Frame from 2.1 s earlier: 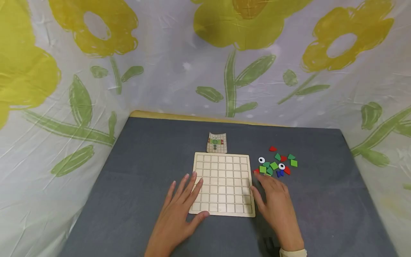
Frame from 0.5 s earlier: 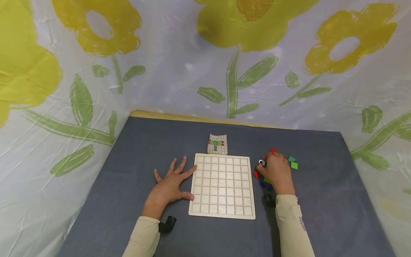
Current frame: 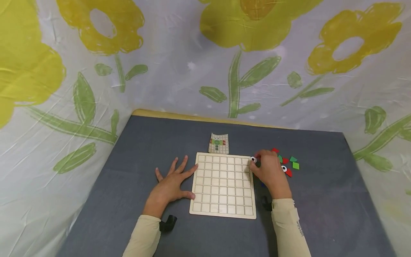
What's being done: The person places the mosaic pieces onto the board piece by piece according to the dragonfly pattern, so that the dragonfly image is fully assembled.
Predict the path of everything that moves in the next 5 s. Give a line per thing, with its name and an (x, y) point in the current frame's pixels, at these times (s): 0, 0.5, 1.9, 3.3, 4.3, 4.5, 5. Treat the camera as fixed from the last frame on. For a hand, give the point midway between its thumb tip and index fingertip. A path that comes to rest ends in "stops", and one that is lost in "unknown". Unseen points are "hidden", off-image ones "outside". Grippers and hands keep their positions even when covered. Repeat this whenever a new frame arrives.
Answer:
white eye piece: (253, 159) (222, 165) (216, 166) stops
right hand: (248, 160) (219, 165) (211, 166) (276, 166) (277, 170) (277, 170) (273, 170)

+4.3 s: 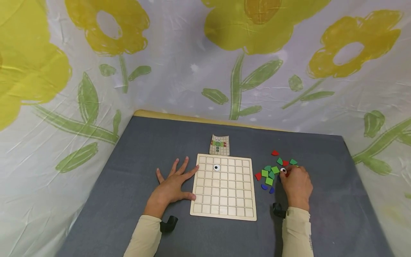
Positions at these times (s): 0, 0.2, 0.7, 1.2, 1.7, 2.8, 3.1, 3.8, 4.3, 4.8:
white eye piece: (283, 170) (283, 170) (280, 169) (259, 164) (235, 166) (224, 168) stops
right hand: (277, 172) (277, 172) (274, 172) (254, 164) (229, 167) (219, 168) (219, 168) (219, 169) (220, 169) (235, 165)

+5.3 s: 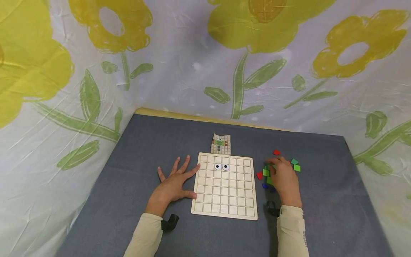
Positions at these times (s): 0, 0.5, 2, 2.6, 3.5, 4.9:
green quarter-circle piece: (266, 168) (267, 166) (220, 172) (217, 174) stops
right hand: (262, 164) (263, 166) (218, 171) (214, 173) (213, 174) (235, 169)

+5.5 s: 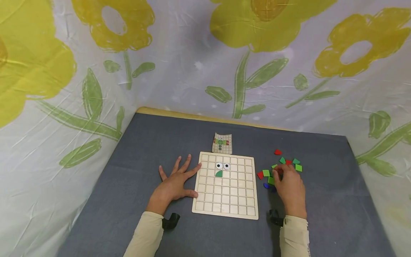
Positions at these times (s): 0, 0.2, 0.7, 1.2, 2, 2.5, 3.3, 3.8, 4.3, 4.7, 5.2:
green quarter-circle piece: (273, 174) (273, 174) (273, 174) (273, 173) (229, 173) stops
right hand: (267, 170) (268, 173) (266, 172) (266, 173) (226, 172) (221, 173) (221, 175) (222, 175) (236, 169) (249, 167) (263, 165)

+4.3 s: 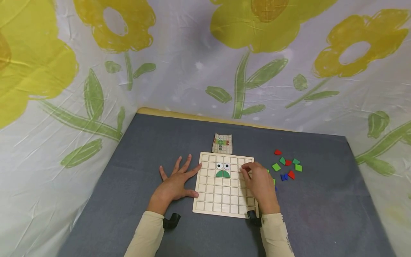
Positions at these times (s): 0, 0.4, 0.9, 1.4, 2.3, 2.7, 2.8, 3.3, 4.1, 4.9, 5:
green quarter-circle piece: (296, 161) (296, 161) (296, 161) (295, 161) (295, 161) (294, 161) (293, 161) (268, 160) (222, 177) (218, 180) (218, 180)
right hand: (236, 169) (250, 167) (264, 165) (285, 161) (288, 162) (288, 162) (287, 161) (263, 161) (218, 178) (214, 180) (215, 180)

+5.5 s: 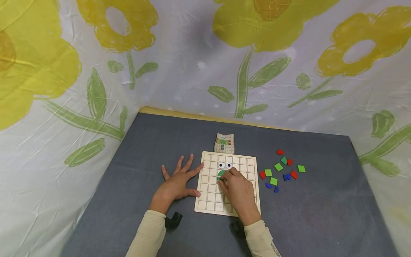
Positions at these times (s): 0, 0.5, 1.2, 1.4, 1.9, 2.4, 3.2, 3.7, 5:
right hand: (215, 181) (216, 180) (221, 178) (225, 175) (241, 169) (264, 164) (279, 159) (278, 159) (274, 161)

